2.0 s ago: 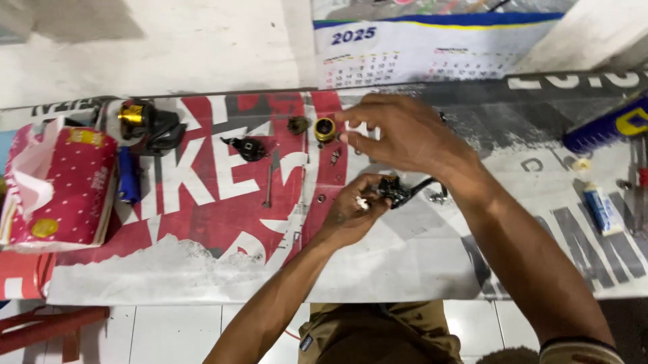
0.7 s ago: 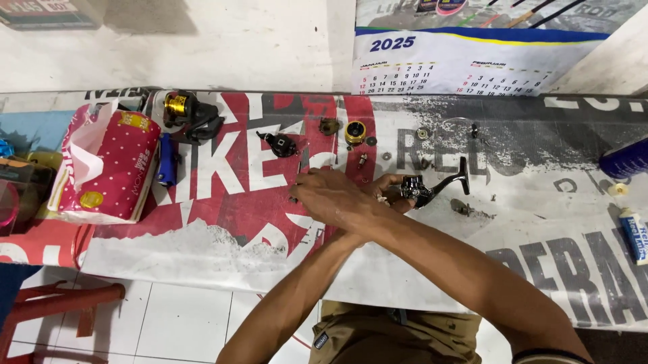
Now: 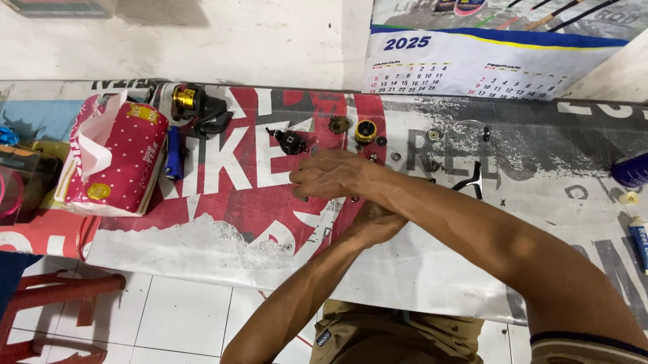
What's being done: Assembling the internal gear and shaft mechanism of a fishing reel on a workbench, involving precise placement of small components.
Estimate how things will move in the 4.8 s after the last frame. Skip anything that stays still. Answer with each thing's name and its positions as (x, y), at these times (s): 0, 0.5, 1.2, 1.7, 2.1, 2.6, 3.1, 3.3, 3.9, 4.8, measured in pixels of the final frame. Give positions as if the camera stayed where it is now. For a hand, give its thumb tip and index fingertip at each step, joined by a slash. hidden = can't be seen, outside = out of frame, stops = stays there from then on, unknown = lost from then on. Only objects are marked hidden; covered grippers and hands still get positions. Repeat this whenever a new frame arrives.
black fishing reel body: (433, 186) (440, 190) (443, 190) (444, 191) (438, 188) (450, 191) (424, 192) (422, 189) (437, 201) (440, 215)
thin metal shaft: hidden hidden hidden hidden hidden hidden (473, 241) (465, 239) (507, 174) (494, 188)
small white tissue wad: hidden hidden hidden (396, 207) (393, 207) (391, 207) (388, 200) (387, 197) (400, 205) (403, 215)
small dark metal slider block: (303, 198) (303, 198) (303, 198) (303, 198) (305, 198) hidden hidden hidden (438, 239) (438, 239)
left hand: (416, 210)/(408, 203) (412, 213)/(401, 208) (407, 209)/(411, 202) (411, 216)/(416, 202) (413, 227)/(417, 214) (405, 221)/(407, 209) (418, 202)/(414, 185) (416, 199)/(412, 183) (428, 213)/(431, 194) (430, 223)/(435, 200)
right hand: (306, 191)/(304, 193) (311, 193)/(312, 197) (299, 196)/(302, 194) (306, 195)/(293, 189) (310, 207)/(302, 196) (329, 194)/(316, 180) (460, 244)/(459, 235) (452, 243)/(447, 233) (504, 172)/(489, 162) (472, 189)/(465, 183)

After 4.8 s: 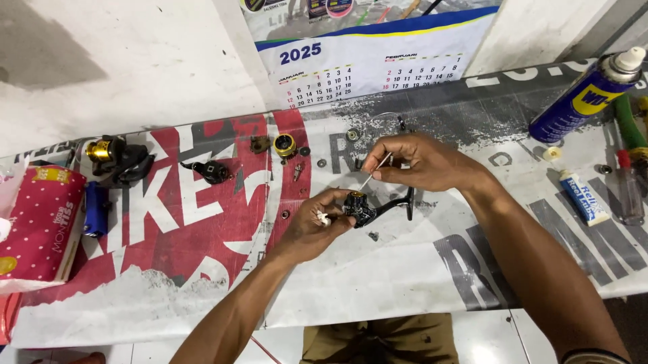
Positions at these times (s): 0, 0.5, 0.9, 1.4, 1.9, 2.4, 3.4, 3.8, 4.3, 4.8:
black fishing reel body: (360, 209) (362, 214) (364, 213) (360, 209) (358, 206) (361, 210) (359, 208) (359, 206) (353, 201) (342, 193)
thin metal shaft: (378, 168) (374, 179) (365, 178) (360, 177) (363, 173) (360, 175) (358, 176) (354, 175) (349, 217) (345, 219)
small white tissue wad: (323, 217) (326, 219) (327, 220) (324, 217) (320, 214) (322, 215) (320, 213) (318, 210) (315, 208) (308, 205)
left hand: (351, 219)/(352, 195) (353, 223)/(356, 199) (353, 222)/(356, 197) (349, 220)/(351, 195) (353, 217)/(355, 194) (355, 219)/(360, 197) (354, 219)/(357, 196) (355, 218)/(356, 196) (348, 213)/(351, 193) (339, 207)/(340, 189)
right hand: (374, 174)/(367, 171) (373, 185)/(355, 166) (365, 191)/(348, 163) (362, 177)/(345, 166) (365, 176)/(349, 155) (364, 175)/(345, 150) (362, 176)/(351, 162) (356, 180)/(344, 165) (361, 170)/(348, 152) (353, 203)/(340, 169)

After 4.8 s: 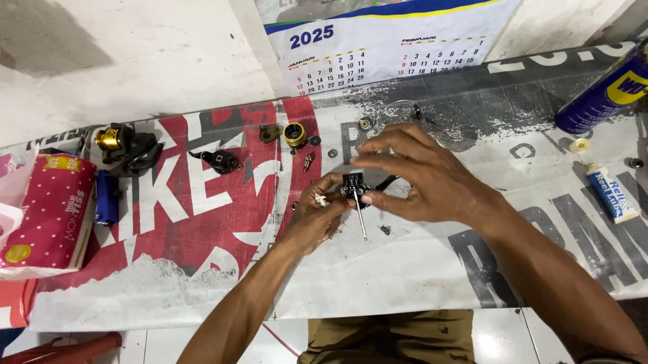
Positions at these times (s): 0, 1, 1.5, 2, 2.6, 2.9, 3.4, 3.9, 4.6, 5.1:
black fishing reel body: (356, 188) (363, 196) (363, 197) (360, 194) (365, 197) (365, 200) (368, 209) (357, 220) stops
thin metal shaft: (359, 214) (360, 205) (363, 210) (361, 210) (360, 204) (359, 200) (362, 204) (351, 209) (345, 207) (345, 206)
left hand: (353, 203)/(355, 183) (357, 210)/(357, 190) (360, 213)/(361, 193) (355, 208)/(357, 189) (355, 207)/(357, 190) (355, 211)/(358, 194) (348, 199)/(356, 197) (350, 194)/(350, 197) (342, 193)/(346, 197) (345, 190)/(347, 197)
right hand: (368, 200)/(355, 164) (369, 227)/(363, 230) (368, 222)/(369, 211) (373, 229)/(374, 206) (363, 226)/(372, 189) (365, 219)/(373, 193) (370, 224)/(375, 201) (361, 233)/(364, 212) (376, 227)/(373, 209) (392, 235)/(386, 228)

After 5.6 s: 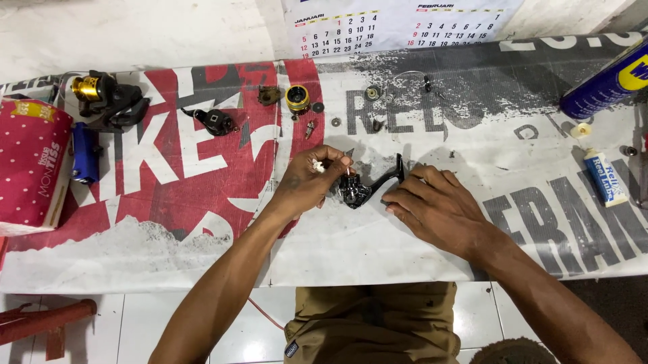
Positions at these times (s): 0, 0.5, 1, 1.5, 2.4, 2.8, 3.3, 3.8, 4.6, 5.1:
right hand: (391, 206)/(389, 201) (384, 208)/(382, 201) (377, 207)/(376, 199) (376, 204)/(373, 201) (374, 207)/(365, 197) (375, 207)/(361, 190) (376, 207)/(355, 200) (372, 209)/(356, 206) (371, 211)/(365, 198) (369, 208)/(359, 200)

